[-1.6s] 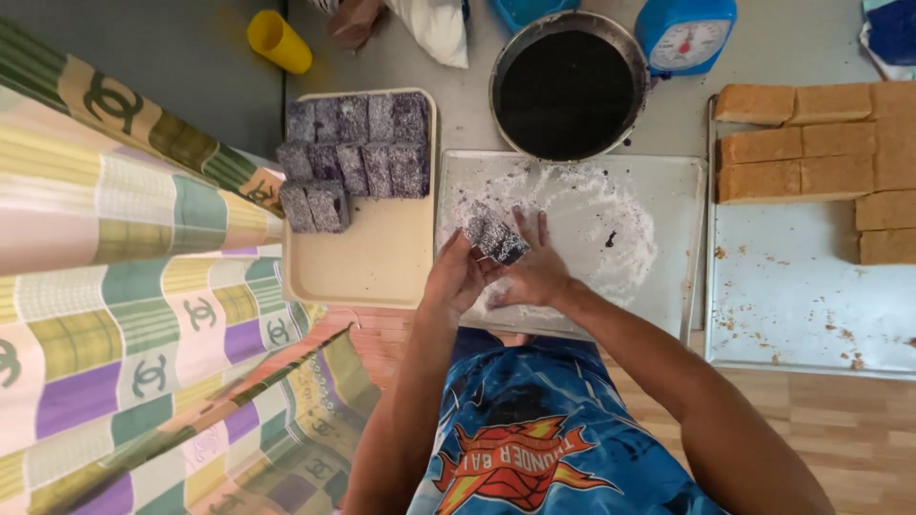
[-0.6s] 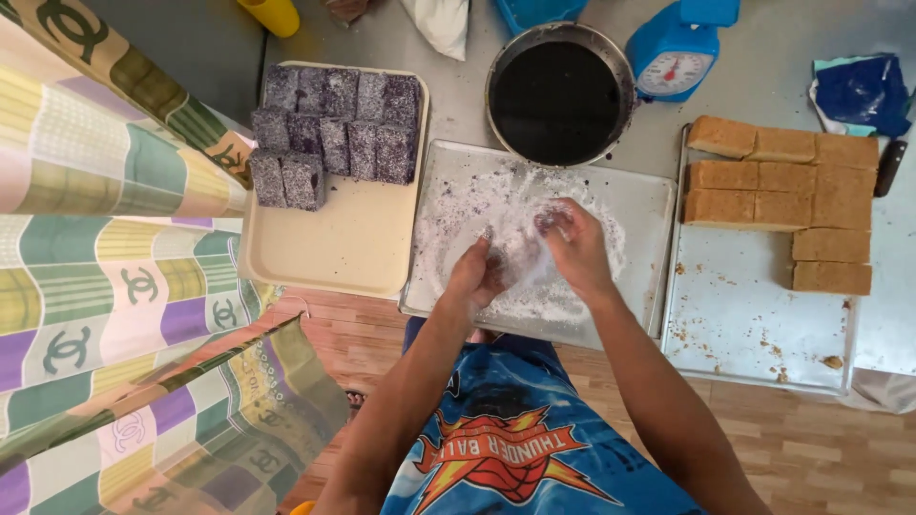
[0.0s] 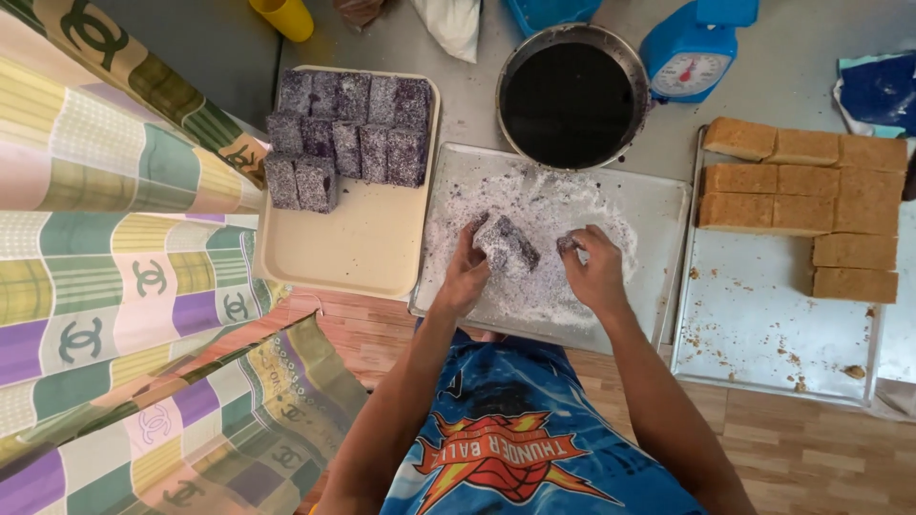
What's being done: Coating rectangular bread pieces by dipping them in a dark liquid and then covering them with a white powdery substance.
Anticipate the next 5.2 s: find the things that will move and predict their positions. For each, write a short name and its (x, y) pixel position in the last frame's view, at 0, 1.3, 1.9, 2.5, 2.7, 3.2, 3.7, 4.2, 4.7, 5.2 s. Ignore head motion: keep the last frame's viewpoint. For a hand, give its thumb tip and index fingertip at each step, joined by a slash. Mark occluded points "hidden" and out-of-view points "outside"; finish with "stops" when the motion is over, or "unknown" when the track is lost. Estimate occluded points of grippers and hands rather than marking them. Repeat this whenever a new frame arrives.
rectangular bread piece, purple with white coating: (508, 243) (336, 187) (339, 192) (346, 189) stops
rectangular bread piece: (736, 212) (736, 212) (736, 212) (736, 212) (736, 212) (724, 215) (658, 147) (550, 100) (573, 118) (570, 117)
rectangular bread piece: (740, 179) (740, 179) (740, 179) (740, 179) (740, 179) (736, 176) (675, 129) (567, 83) (581, 83) (594, 89)
left hand: (491, 259)/(478, 223) (349, 213)/(308, 166) (333, 220)/(340, 166) (513, 264)/(505, 259) (541, 274)/(551, 235) (574, 296)/(577, 263) (581, 275)/(583, 250) (514, 226)/(519, 212) (556, 122)/(569, 95) (549, 126)/(560, 91)
right hand: (567, 247)/(558, 240) (488, 269)/(483, 243) (464, 283)/(468, 257) (570, 250)/(571, 230) (661, 247)/(679, 218) (720, 229)/(707, 178) (647, 179)/(671, 101) (544, 116)/(562, 60) (595, 109)/(597, 87) (607, 92)/(614, 89)

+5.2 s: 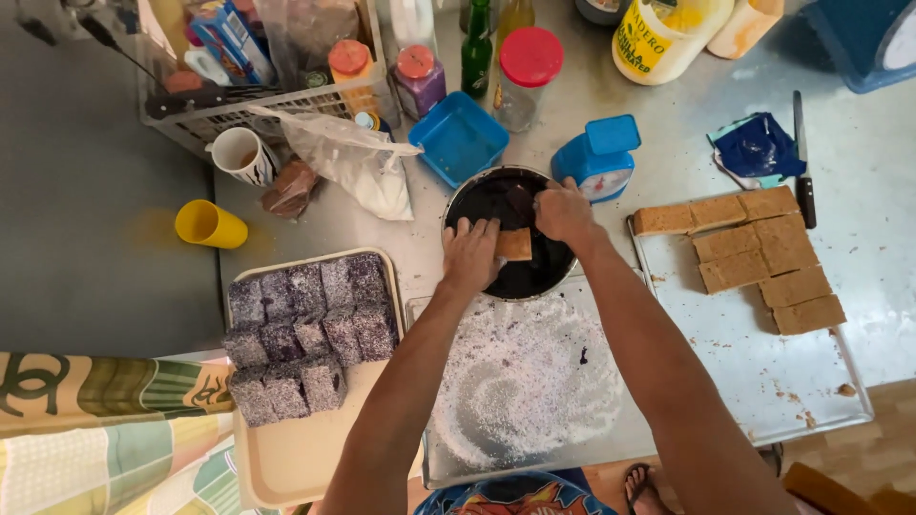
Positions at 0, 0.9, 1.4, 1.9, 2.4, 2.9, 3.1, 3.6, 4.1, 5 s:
rectangular bread piece: (512, 245) (515, 253) (514, 255) (514, 262) (509, 253) (504, 244) (504, 242) (499, 229) (488, 201) (536, 350)
rectangular bread piece: (521, 205) (521, 209) (519, 212) (519, 214) (526, 209) (530, 195) (529, 194) (541, 184) (530, 191) (578, 346)
left hand: (498, 259)/(496, 226) (507, 271)/(509, 248) (500, 269)/(501, 234) (501, 270)/(503, 246) (522, 252)/(521, 244) (488, 261)/(491, 238) (491, 257)/(488, 235) (492, 249)/(479, 224) (484, 242)/(463, 212) (534, 379)/(525, 365)
right hand: (534, 206)/(538, 201) (522, 224)/(537, 209) (516, 223)/(533, 205) (520, 225)/(535, 202) (534, 221)/(543, 203) (524, 210)/(530, 184) (537, 216)/(535, 179) (548, 211)/(556, 173) (535, 218)/(543, 185) (588, 369)/(604, 343)

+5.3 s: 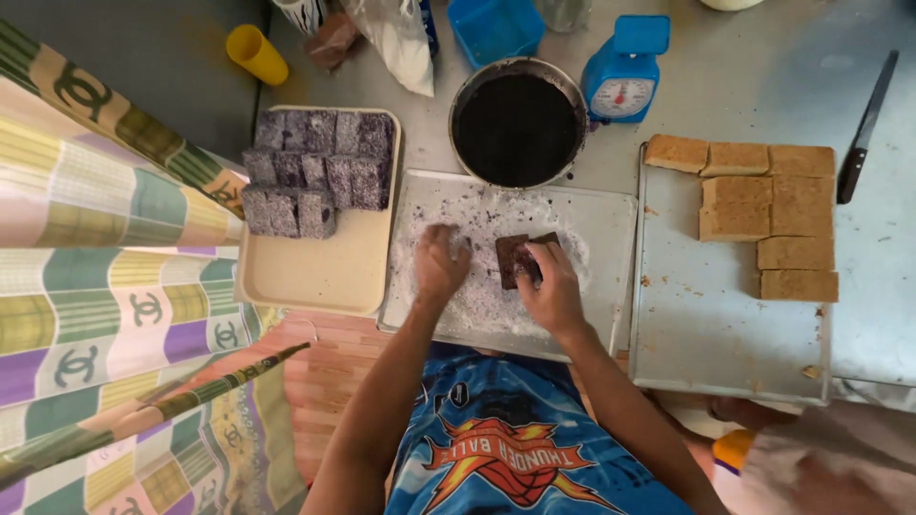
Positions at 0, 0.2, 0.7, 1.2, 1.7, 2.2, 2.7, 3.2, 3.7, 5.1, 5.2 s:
rectangular bread piece: (512, 260) (514, 259) (501, 254) (501, 254) (501, 254) (525, 251) (468, 255) (446, 250) (432, 247) (437, 239) (427, 241)
left hand: (466, 247)/(461, 229) (446, 252)/(422, 208) (475, 273)/(471, 221) (477, 280)/(488, 240) (482, 262)/(505, 241) (513, 290)/(524, 229) (470, 283)/(471, 225) (434, 268)/(443, 233) (414, 254)/(410, 231) (424, 252)/(422, 233) (417, 249)/(415, 231)
right hand: (524, 269)/(524, 247) (528, 274)/(528, 256) (518, 324)/(525, 302) (468, 307)/(490, 291) (475, 265)/(492, 252) (540, 269)/(558, 243) (519, 281)/(538, 249) (468, 296)/(488, 247) (429, 276)/(449, 235) (442, 290)/(472, 239) (438, 286)/(470, 237)

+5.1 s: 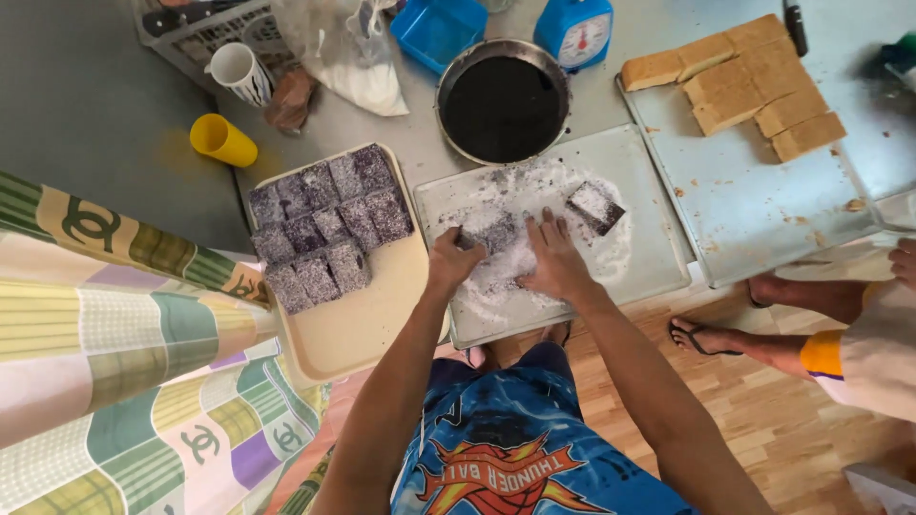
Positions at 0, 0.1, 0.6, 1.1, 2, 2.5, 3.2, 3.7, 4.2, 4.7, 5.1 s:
rectangular bread piece: (490, 233) (481, 240) (464, 224) (499, 240) (482, 244) (492, 241) (477, 239) (461, 222) (476, 230) (504, 250) (495, 240)
left hand: (485, 249)/(470, 236) (477, 250)/(461, 237) (458, 244)/(444, 231) (505, 257)/(489, 233) (462, 234)/(456, 239) (470, 238)/(481, 244) (480, 235)/(460, 209) (452, 214)/(438, 196) (454, 227)/(444, 228) (484, 230)/(485, 244) (500, 256)/(478, 223)
right hand: (516, 279)/(526, 218) (510, 277)/(523, 216) (477, 261)/(485, 224) (517, 218)/(518, 211) (490, 254)/(500, 213) (519, 218)/(517, 209) (510, 230)/(508, 194) (500, 306)/(489, 242) (506, 221)/(514, 211) (534, 209)/(527, 193) (548, 229)/(538, 205)

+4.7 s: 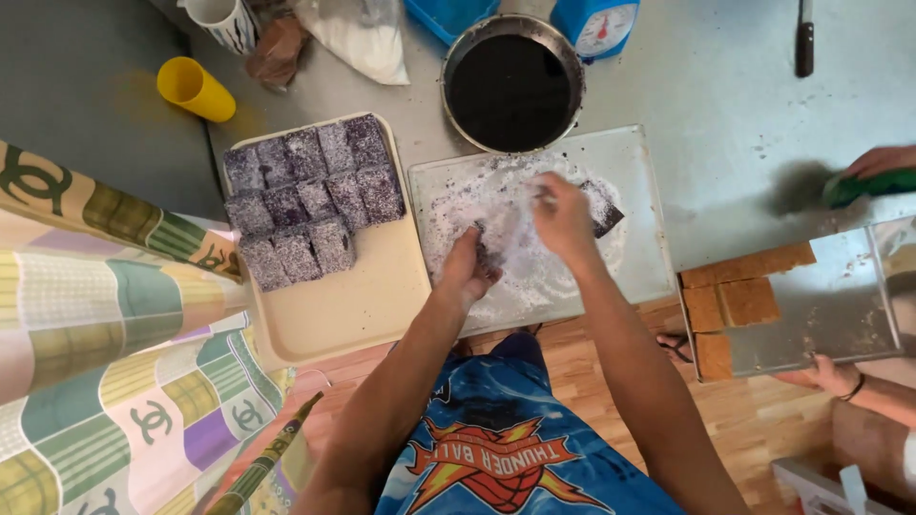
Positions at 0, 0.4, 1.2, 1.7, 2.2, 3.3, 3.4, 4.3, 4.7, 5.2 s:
rectangular bread piece: (494, 243) (487, 233) (508, 239) (382, 246) (361, 243) stops
rectangular bread piece: (600, 210) (600, 210) (600, 210) (600, 210) (600, 210) (591, 203) (580, 208) (476, 252) (471, 247) (464, 239)
left hand: (476, 221)/(474, 235) (491, 250)/(471, 214) (479, 264)/(475, 205) (352, 288)/(327, 227) (337, 278)/(322, 224) (485, 263)/(481, 229) (508, 258)/(499, 227) (471, 270)/(459, 251) (466, 263)/(456, 249) (456, 242)/(451, 244)
right hand: (532, 206)/(526, 189) (542, 228)/(535, 202) (518, 258)/(519, 230) (403, 258)/(397, 245) (376, 248)/(375, 245) (584, 220)/(604, 196) (579, 220)/(594, 201) (481, 234)/(460, 191) (537, 261)/(509, 218) (491, 237)/(492, 217)

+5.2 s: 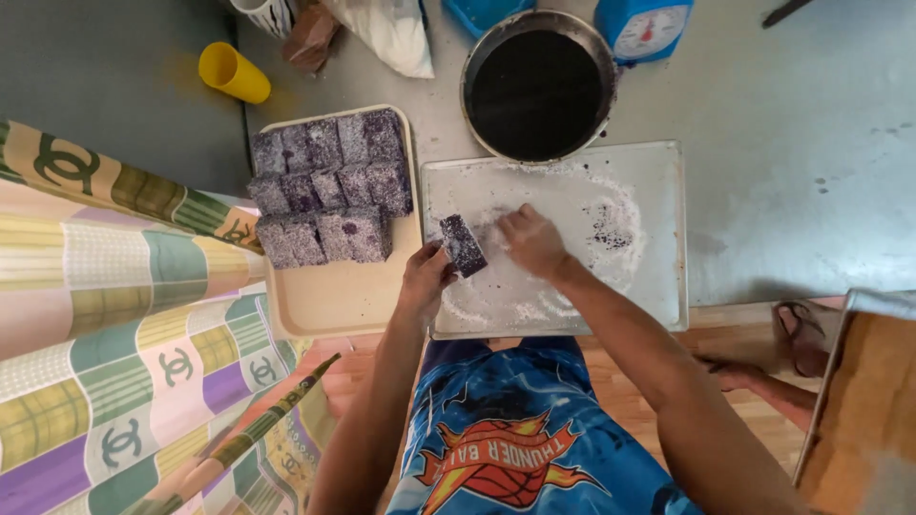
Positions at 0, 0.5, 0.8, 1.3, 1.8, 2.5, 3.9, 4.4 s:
rectangular bread piece: (462, 245) (500, 262) (506, 261) (492, 245) (485, 233) (506, 239) (509, 254) (473, 260)
left hand: (452, 248)/(451, 248) (491, 238)/(501, 252) (493, 241)/(499, 259) (492, 255)/(488, 234) (481, 260)/(471, 215) (490, 271)/(483, 238) (492, 234)/(478, 229) (484, 269)/(468, 247)
right hand: (494, 244)/(498, 225) (523, 238)/(519, 221) (520, 241)/(507, 225) (570, 242)/(589, 194) (527, 218)/(534, 210) (542, 284)/(551, 212) (516, 269)/(524, 238) (490, 275)/(495, 262)

